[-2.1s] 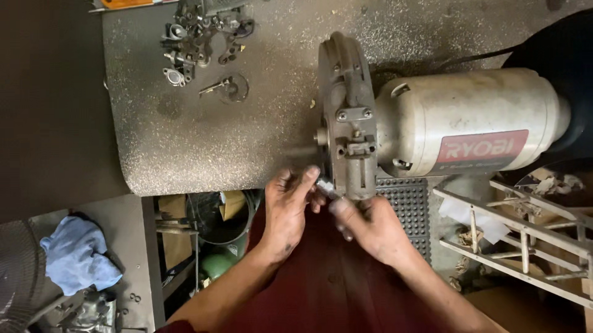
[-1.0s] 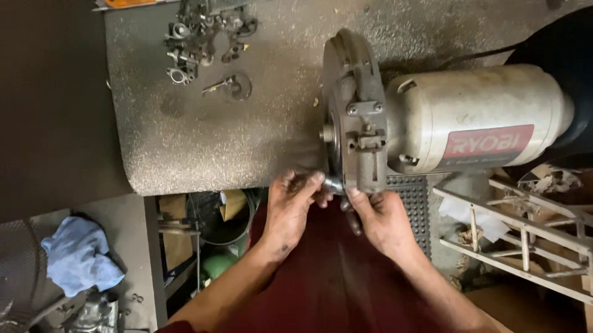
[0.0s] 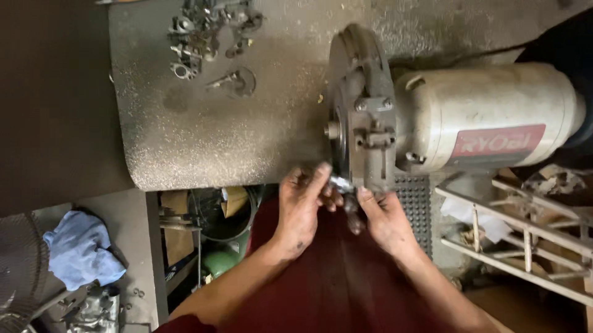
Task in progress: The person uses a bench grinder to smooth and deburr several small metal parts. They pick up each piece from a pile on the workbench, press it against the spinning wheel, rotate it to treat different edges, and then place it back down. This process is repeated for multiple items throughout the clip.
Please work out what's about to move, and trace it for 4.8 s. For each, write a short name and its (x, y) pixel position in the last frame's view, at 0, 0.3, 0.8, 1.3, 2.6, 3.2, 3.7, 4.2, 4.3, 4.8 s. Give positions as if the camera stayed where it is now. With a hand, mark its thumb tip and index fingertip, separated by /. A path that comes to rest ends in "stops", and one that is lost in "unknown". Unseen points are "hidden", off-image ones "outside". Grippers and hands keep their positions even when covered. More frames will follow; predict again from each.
left hand: (328, 164)/(322, 178) (332, 169)/(326, 178) (322, 172)/(319, 180) (319, 162)/(313, 178) (337, 192)/(331, 189) (339, 188)/(334, 190) (341, 187)/(334, 197) (338, 187)/(333, 180) (339, 188)/(336, 184) (336, 181)/(332, 191)
right hand: (356, 178)/(346, 215) (345, 192)/(355, 208) (348, 191)/(353, 226) (349, 188)/(352, 228) (358, 193)/(358, 191) (364, 183)/(363, 190) (366, 180)/(365, 187) (361, 185)/(359, 190) stops

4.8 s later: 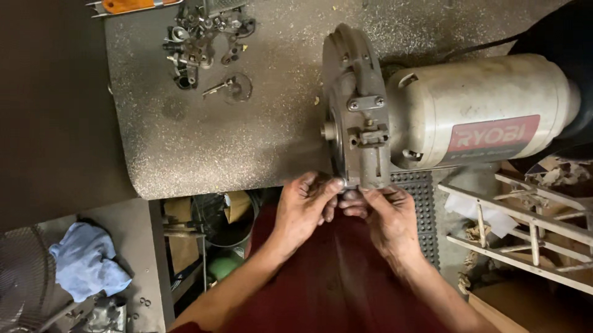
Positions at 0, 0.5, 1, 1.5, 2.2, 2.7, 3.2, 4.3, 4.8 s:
left hand: (337, 183)/(333, 193) (334, 180)/(331, 192) (345, 193)/(339, 191) (338, 183)/(334, 191) (344, 184)/(341, 193) (341, 191)/(338, 185) (337, 183)/(338, 190) (341, 187)/(342, 197) (332, 181)/(342, 203)

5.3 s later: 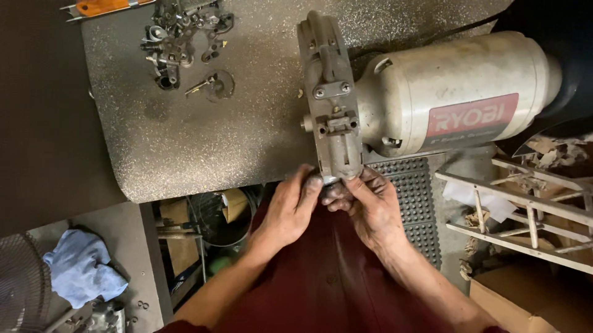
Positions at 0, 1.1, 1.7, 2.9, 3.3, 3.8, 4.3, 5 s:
small shiny cylindrical metal part: (330, 180) (328, 177) (325, 195) (325, 183) (320, 181) (316, 181) (315, 181) (324, 188)
left hand: (315, 177)/(322, 185) (309, 165)/(328, 189) (312, 202)/(313, 206) (318, 191)/(319, 186) (320, 194)/(309, 179) (314, 192)/(305, 178) (311, 187)/(303, 179) (325, 201)/(316, 180)
right hand: (347, 173)/(341, 178) (345, 173)/(341, 185) (347, 196)/(339, 191) (343, 180)/(340, 188) (342, 177)/(339, 185) (338, 178)/(336, 182) (340, 178)/(338, 179) (346, 184)/(345, 186)

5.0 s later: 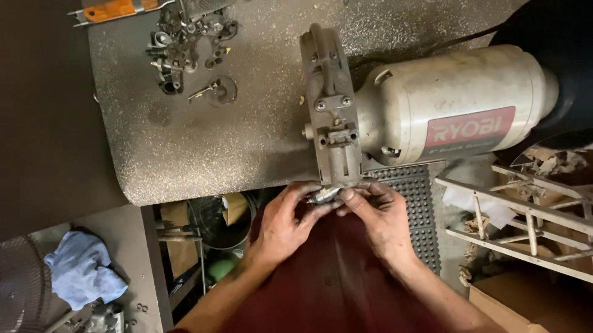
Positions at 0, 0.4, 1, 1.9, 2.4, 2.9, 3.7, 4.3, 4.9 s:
small shiny cylindrical metal part: (325, 194) (323, 187) (323, 188) (322, 198) (327, 187) (318, 186) (305, 228) (217, 176) (148, 26)
left hand: (326, 208)/(317, 187) (326, 196)/(323, 184) (335, 196)/(321, 182) (327, 213)/(314, 188) (319, 184)/(318, 191) (323, 194)/(318, 180) (298, 239)/(305, 214) (224, 187)/(218, 164) (142, 33)/(140, 21)
right hand: (346, 191)/(346, 193) (340, 186)/(341, 191) (342, 184)/(342, 189) (343, 200)/(344, 193) (338, 184)/(338, 186) (336, 188)/(337, 192) (324, 248)/(328, 227) (236, 176)/(240, 173) (210, 151)/(219, 152)

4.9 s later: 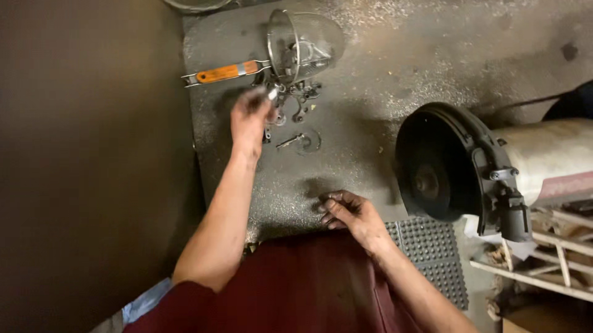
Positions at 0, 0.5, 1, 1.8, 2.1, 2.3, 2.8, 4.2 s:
flat C-shaped metal plate with holes: (301, 104) (301, 104) (296, 107) (358, 194) (401, 245) (425, 251) (437, 232) (424, 229)
left hand: (268, 101)/(263, 90) (284, 90)/(286, 84) (295, 119)/(293, 115) (327, 188)/(330, 185) (393, 226)/(387, 232) (425, 230)/(420, 237) (426, 217)/(424, 227) (418, 218)/(411, 226)
right hand: (327, 201)/(324, 199) (335, 193)/(330, 193) (337, 194)/(331, 195) (364, 217)/(356, 216) (408, 257)/(403, 264) (442, 265)/(426, 262) (455, 243)/(443, 245) (454, 243)/(447, 249)

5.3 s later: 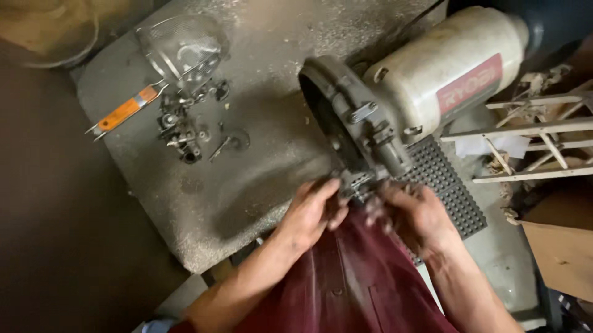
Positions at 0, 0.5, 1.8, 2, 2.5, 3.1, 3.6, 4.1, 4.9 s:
flat C-shaped metal plate with holes: (358, 185) (356, 179) (356, 189) (355, 195) (358, 209) (355, 191) (352, 187) (358, 184) (360, 217)
left hand: (340, 178)/(339, 187) (338, 176)/(340, 184) (341, 183)/(348, 191) (339, 186)/(345, 194) (345, 186)/(349, 196) (343, 176)/(344, 183) (332, 176)/(339, 182) (340, 176)/(343, 184) (345, 203)/(348, 217)
right hand: (380, 187)/(374, 200) (377, 181)/(372, 194) (392, 182)/(385, 196) (385, 181)/(378, 201) (383, 202)/(369, 219) (369, 192)/(360, 210) (364, 189)/(360, 209) (381, 186)/(384, 203) (393, 220)/(395, 244)

